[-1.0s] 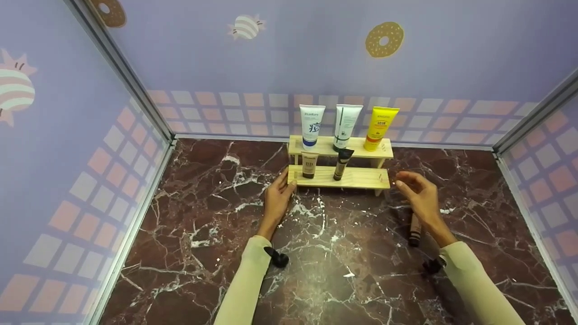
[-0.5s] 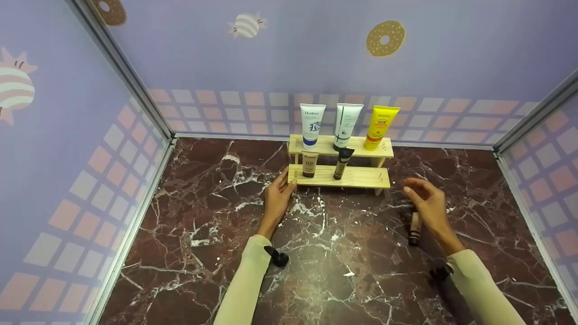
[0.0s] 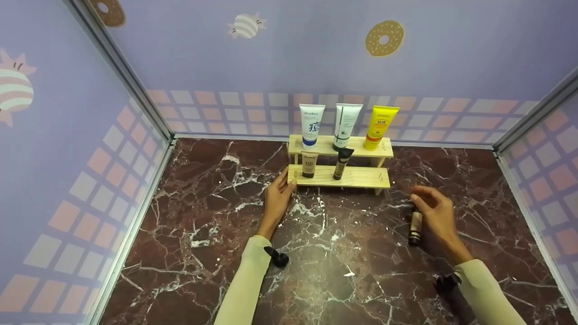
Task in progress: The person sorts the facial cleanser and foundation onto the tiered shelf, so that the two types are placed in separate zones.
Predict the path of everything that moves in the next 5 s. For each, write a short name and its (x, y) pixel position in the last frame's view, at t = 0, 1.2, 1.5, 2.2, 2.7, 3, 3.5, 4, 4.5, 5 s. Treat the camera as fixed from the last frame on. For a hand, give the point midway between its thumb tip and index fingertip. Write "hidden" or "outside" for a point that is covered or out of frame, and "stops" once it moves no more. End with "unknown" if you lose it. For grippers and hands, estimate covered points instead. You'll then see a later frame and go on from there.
beige foundation tube with dark brown ends: (416, 223) (416, 223) (416, 223) (416, 223) (414, 223) (412, 220) (411, 216) (410, 215) (411, 212) (413, 207)
right hand: (409, 188) (415, 197) (418, 199) (417, 205) (408, 206) (405, 207) (401, 206) (400, 207) (404, 201) (406, 195)

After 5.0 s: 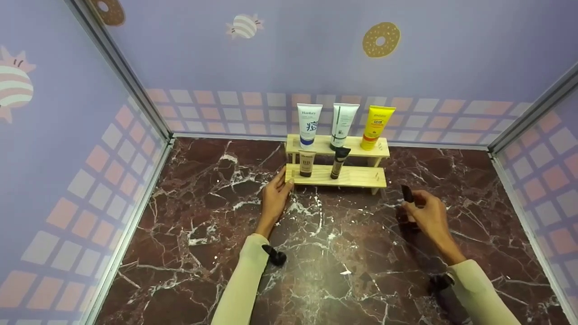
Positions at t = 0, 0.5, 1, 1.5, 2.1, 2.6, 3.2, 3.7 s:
beige foundation tube with dark brown ends: (409, 206) (407, 202) (403, 197) (401, 192) (396, 180) (386, 168) (376, 163) (370, 162)
right hand: (402, 195) (402, 190) (399, 186) (396, 181) (392, 169) (382, 159) (372, 155) (367, 155)

